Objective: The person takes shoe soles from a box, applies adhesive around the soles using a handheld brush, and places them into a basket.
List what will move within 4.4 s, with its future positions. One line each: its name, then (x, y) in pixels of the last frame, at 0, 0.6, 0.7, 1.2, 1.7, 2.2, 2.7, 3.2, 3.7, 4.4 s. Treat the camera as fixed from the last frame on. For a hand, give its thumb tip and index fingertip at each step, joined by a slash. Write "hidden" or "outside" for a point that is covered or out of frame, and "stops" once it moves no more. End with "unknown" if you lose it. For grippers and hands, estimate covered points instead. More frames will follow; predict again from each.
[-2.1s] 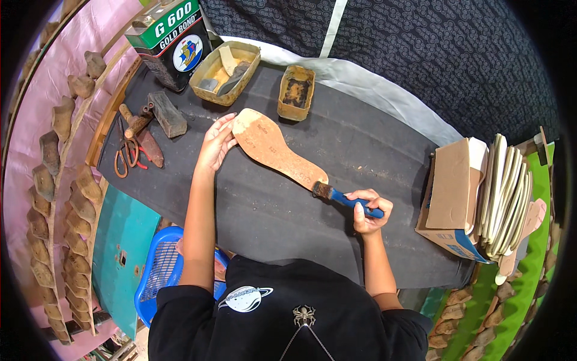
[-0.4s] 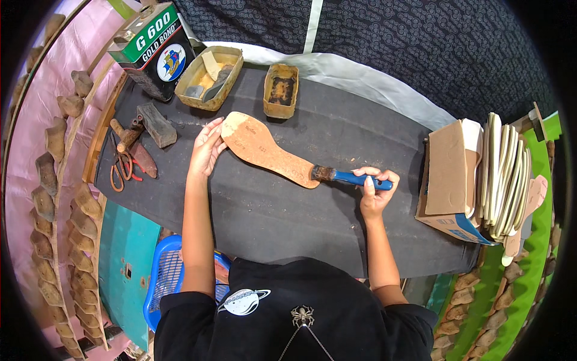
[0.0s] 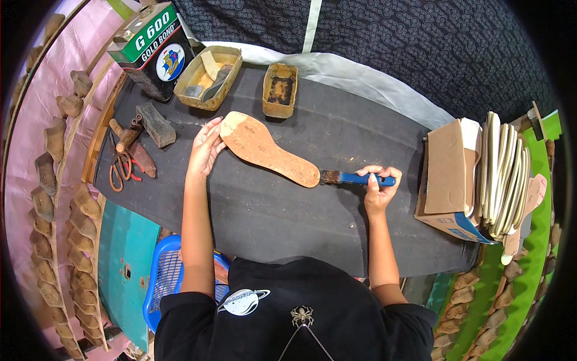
tan glue-coated shoe sole: (268, 153) (266, 154) (266, 153) (266, 153) (266, 153) (266, 153) (267, 149) (271, 198) (256, 303) (206, 295)
blue-handled glue brush: (355, 179) (353, 177) (354, 178) (358, 173) (315, 99) (293, 90) (298, 91) stops
left hand: (218, 127)/(220, 120) (217, 127)/(221, 119) (218, 127)/(221, 120) (218, 127)/(220, 119) (221, 127)/(223, 119) (221, 127)/(223, 120) (221, 125)/(224, 117) (210, 157)/(212, 145) (189, 273)/(186, 261) (170, 273)/(167, 267)
right hand: (371, 175)/(383, 174) (372, 173)/(384, 173) (372, 173)/(383, 173) (383, 167)/(390, 165) (340, 104)/(345, 99) (303, 94)/(309, 84) (320, 151)/(341, 119) (315, 236)/(336, 183) (308, 306)/(309, 267) (247, 300)/(238, 280)

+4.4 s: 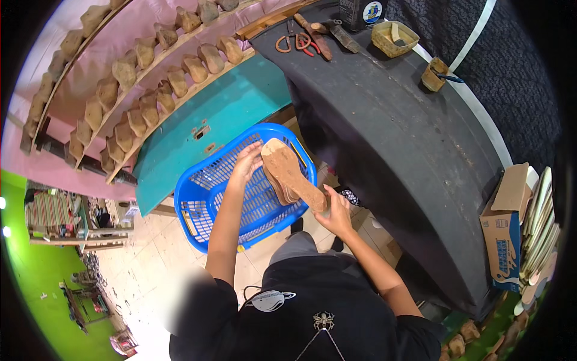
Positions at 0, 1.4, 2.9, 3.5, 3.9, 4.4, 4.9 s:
tan glue-coated shoe sole: (291, 178) (287, 171) (279, 162) stops
left hand: (261, 147)/(261, 143) (273, 150)/(271, 148) (492, 208)/(505, 192) (535, 252)/(543, 239) unknown
right hand: (317, 213)/(328, 186) (300, 203)/(313, 180) (487, 259)/(508, 258) unknown

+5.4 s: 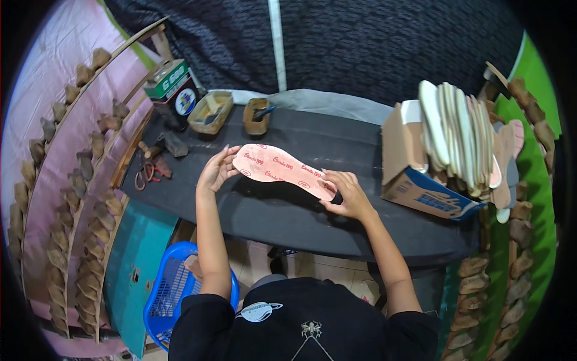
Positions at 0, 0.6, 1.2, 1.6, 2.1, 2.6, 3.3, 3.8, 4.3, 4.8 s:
blue-handled glue brush: (263, 112) (263, 112) (263, 111) (263, 108) (264, 109) (281, 116) (244, 155) (256, 160) (250, 163) (245, 162)
pink shoe sole with red print: (284, 170) (268, 175) (268, 173) (268, 173) (269, 174) (268, 174) stops
left hand: (226, 147)/(240, 148) (234, 160)/(238, 161) (235, 156)/(240, 158) stops
right hand: (326, 202)/(326, 178) (285, 152)/(292, 132) (265, 111)/(270, 110) (267, 109)/(272, 107) (271, 109)/(275, 107) (301, 112)/(297, 116) (251, 161)/(255, 154) (259, 163)/(263, 160) (254, 167)/(258, 163) (252, 169)/(255, 163)

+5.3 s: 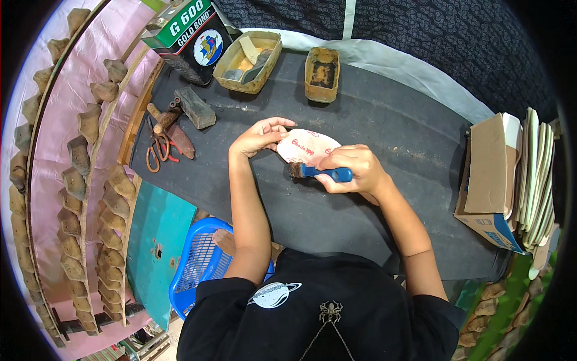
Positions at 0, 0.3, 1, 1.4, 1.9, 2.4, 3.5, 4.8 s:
blue-handled glue brush: (320, 172) (334, 176) (340, 170) (323, 169) (363, 149) (342, 73) (359, 72) (346, 147)
pink shoe sole with red print: (327, 162) (328, 163) (330, 164) (330, 166) (335, 165) (334, 159) (337, 149) (332, 150)
left hand: (287, 135)/(293, 126) (287, 136)/(293, 127) (287, 137)/(294, 135) (288, 142)/(294, 140) (290, 141)/(295, 139) (287, 137)/(291, 135) stops
right hand: (322, 175)/(329, 169) (332, 173)/(340, 173) (337, 167)/(349, 165) (326, 172)/(333, 165) (371, 134)/(372, 136) (346, 67)/(348, 69) (376, 72)/(374, 69) (359, 141)/(358, 138)

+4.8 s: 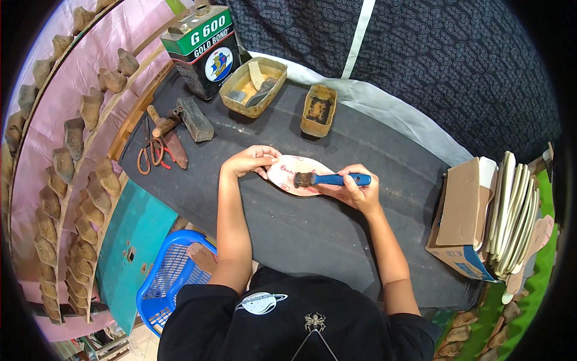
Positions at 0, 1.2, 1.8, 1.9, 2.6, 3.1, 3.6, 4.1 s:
blue-handled glue brush: (331, 180) (344, 171) (327, 168) (339, 168) (321, 163) (355, 163) (344, 114) (331, 115)
right hand: (344, 175)/(343, 172) (349, 160)/(351, 164) (335, 160)/(338, 162) (345, 157)/(348, 160) (334, 155)/(334, 156) (365, 148)/(363, 154) (353, 117)/(352, 113) (333, 114)/(335, 112)

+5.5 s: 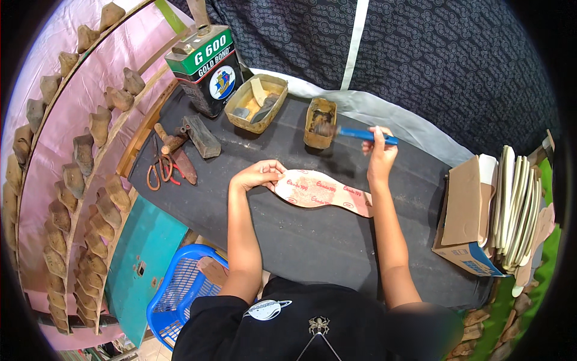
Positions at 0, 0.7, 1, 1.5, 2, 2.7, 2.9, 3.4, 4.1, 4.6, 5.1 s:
blue-handled glue brush: (355, 134) (338, 166) (350, 163) (343, 164) (338, 160) (361, 167) (347, 166) (370, 173) (378, 174) (345, 122) (334, 123)
pink shoe sole with red print: (325, 191) (324, 193) (324, 193) (324, 196) (324, 194) (325, 194) (325, 195) (325, 194) (325, 192) (319, 186) (317, 181)
left hand: (283, 175)/(286, 175) (282, 176)/(286, 175) (282, 177)/(286, 175) (282, 179)/(285, 176) (282, 179)/(285, 177) (282, 178)/(285, 176) (282, 179)/(284, 177) (282, 178)/(285, 176) (281, 175)/(284, 173) (279, 166)/(283, 164) (275, 157)/(280, 156)
right hand: (375, 129)/(370, 130) (349, 153)/(347, 157) (362, 146)/(360, 152) (354, 149)/(351, 157) (352, 147)/(347, 152) (368, 150)/(367, 157) (359, 152)/(357, 158) (375, 155)/(375, 163) (385, 153)/(386, 162) (357, 120)/(355, 120) (333, 119)/(338, 119)

